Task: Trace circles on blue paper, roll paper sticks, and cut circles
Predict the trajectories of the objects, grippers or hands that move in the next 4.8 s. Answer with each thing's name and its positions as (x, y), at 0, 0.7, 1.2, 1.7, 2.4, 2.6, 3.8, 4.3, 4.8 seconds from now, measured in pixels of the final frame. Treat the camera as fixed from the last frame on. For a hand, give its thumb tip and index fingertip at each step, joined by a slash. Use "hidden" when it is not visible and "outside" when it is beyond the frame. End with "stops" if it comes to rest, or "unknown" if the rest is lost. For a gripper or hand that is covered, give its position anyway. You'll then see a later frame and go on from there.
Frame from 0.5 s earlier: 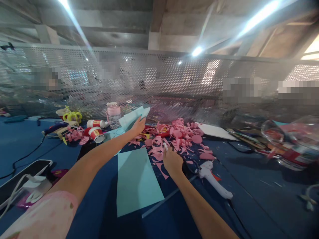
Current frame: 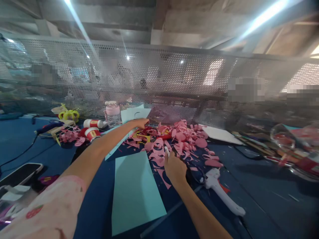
light blue sheets with traced circles: (132, 120) (132, 123) (112, 149) stops
white marker pen: (167, 151) (167, 151) (162, 154) (158, 152) stops
dark blue-handled scissors: (195, 175) (195, 175) (195, 175) (195, 175) (186, 176) (183, 176) (182, 150) (163, 160) (150, 164)
thin wooden stick: hidden hidden hidden hidden hidden hidden (117, 100) (112, 117) (106, 138)
left hand: (144, 129)/(149, 127) (144, 135)/(145, 137) (166, 101)/(164, 102) (126, 140)/(123, 138) (130, 153)/(131, 154) (128, 143)/(129, 143) (111, 124)/(110, 125) (120, 136)/(121, 136) (120, 138)/(121, 138)
right hand: (167, 154)/(170, 157) (167, 153)/(170, 157) (161, 151)/(168, 150) (167, 146)/(165, 147) (164, 150)/(167, 147) (176, 163)/(184, 158) (184, 155)/(185, 159) (168, 152)/(152, 161) (151, 160)/(149, 167)

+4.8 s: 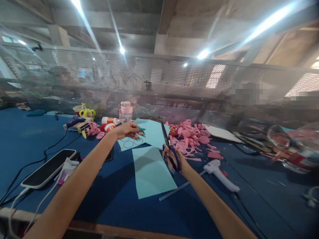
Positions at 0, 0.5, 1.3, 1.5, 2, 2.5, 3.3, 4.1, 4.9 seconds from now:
dark blue-handled scissors: (168, 148) (166, 153) (165, 154) (165, 155) (165, 154) (166, 153) (166, 154) hidden (165, 151)
thin wooden stick: (131, 130) (128, 150) hidden hidden hidden hidden (133, 149) hidden hidden
left hand: (141, 131)/(141, 132) (147, 137)/(147, 139) (146, 141)/(148, 142) (144, 143)/(146, 142) (146, 142)/(148, 142) (147, 144)/(150, 144) (151, 148)/(153, 149) (152, 148)/(155, 149) (154, 147)/(155, 147)
right hand: (167, 147)/(164, 154) (164, 150)/(161, 160) (159, 152)/(164, 161) (159, 151)/(164, 160) (160, 151)/(164, 160) (161, 151)/(163, 160) (160, 150)/(157, 155) unknown

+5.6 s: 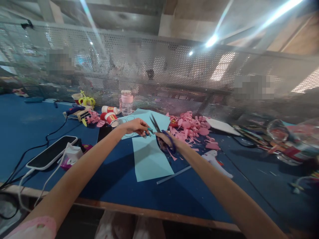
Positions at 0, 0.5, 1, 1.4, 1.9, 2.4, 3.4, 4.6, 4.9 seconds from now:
blank light blue paper sheet: (151, 159) (151, 159) (151, 159) (150, 160) (146, 170) (147, 170) (147, 170) (147, 170) (149, 167)
dark blue-handled scissors: (161, 133) (173, 134) (182, 141) (183, 146) stops
white hot glue gun: (216, 162) (216, 162) (216, 162) (216, 162) (216, 162) (211, 157) (164, 141) (168, 141) (169, 141)
left hand: (151, 130)/(150, 131) (146, 128)/(144, 128) (147, 131)/(145, 132) (144, 131)/(140, 132) (141, 147)/(140, 148) (142, 148)/(145, 149) (139, 153)/(147, 149) (133, 146)/(136, 145) (143, 196)/(145, 168)
right hand: (154, 132)/(159, 139) (167, 134)/(172, 139) (179, 141)/(182, 142) (146, 157)/(150, 143) (157, 154)/(155, 145) (205, 160)/(210, 157) (161, 138)/(159, 144) (163, 140)/(163, 142) (164, 140)/(164, 141)

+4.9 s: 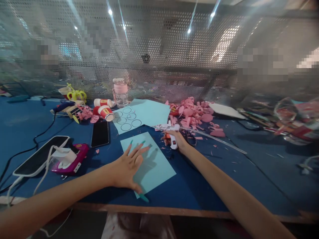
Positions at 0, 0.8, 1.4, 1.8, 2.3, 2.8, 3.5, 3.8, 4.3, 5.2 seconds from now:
blank light blue paper sheet: (151, 163) (158, 162) (153, 168) (154, 171) stops
white hot glue gun: (170, 133) (171, 132) (169, 132) (165, 133) (163, 133) (163, 133) (163, 133) (180, 133) (209, 133) (218, 148)
thin wooden stick: (151, 153) (151, 153) hidden hidden hidden hidden hidden hidden (148, 139) (151, 130)
left hand: (145, 195)/(146, 164) (160, 191)/(157, 149) (156, 195)/(155, 166) (156, 168)/(153, 150) (155, 168)/(153, 151) (155, 166)/(153, 149) (155, 165)/(154, 148) (155, 165)/(152, 149) (143, 147)/(144, 141) (147, 140)/(148, 132)
right hand: (166, 132)/(165, 133) (166, 132)/(165, 134) (164, 133)/(164, 135) (158, 134)/(160, 140) stops

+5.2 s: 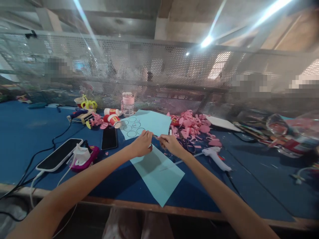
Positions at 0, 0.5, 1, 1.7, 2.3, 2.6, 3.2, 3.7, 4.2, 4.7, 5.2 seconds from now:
left hand: (151, 146)/(152, 138) (141, 135)/(140, 139) (137, 131)/(139, 132) (151, 155)/(145, 140) (151, 156)/(146, 140) (152, 155)/(145, 140) (152, 156)/(146, 141) (152, 156)/(146, 141) (144, 153)/(140, 139) (144, 156)/(141, 140) (140, 154)/(140, 141)
right hand: (157, 137)/(162, 146) (156, 134)/(160, 143) (155, 138)/(158, 144) (156, 139)/(158, 144) (156, 139)/(160, 139) (157, 140)/(159, 139) (155, 146)/(155, 133) (160, 147)/(159, 132) (159, 146)/(161, 130) (164, 142)/(165, 135) (153, 146)/(159, 143)

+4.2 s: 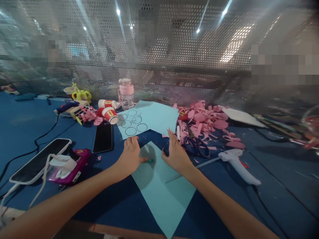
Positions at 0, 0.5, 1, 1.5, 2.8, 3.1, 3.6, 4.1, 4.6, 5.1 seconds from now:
blank light blue paper sheet: (162, 187) (162, 187) (162, 187) (162, 187) (159, 182) (159, 181) (159, 183) (158, 176) (157, 179) (156, 185)
left hand: (145, 157)/(140, 140) (145, 161)/(141, 141) (141, 157)/(140, 142) (146, 158)/(141, 138) (150, 139)/(151, 136) (151, 137)/(151, 138) (146, 135)/(151, 135) (145, 116)/(138, 104) (146, 142)/(147, 135) (148, 144)/(147, 140)
right hand: (164, 149)/(167, 129) (170, 144)/(173, 135) (157, 149)/(165, 145) (155, 151)/(161, 145) (160, 145)/(167, 139) (161, 145)/(167, 139) (159, 146)/(165, 140) (163, 142)/(168, 138) (162, 144)/(167, 138) (158, 148)/(162, 139)

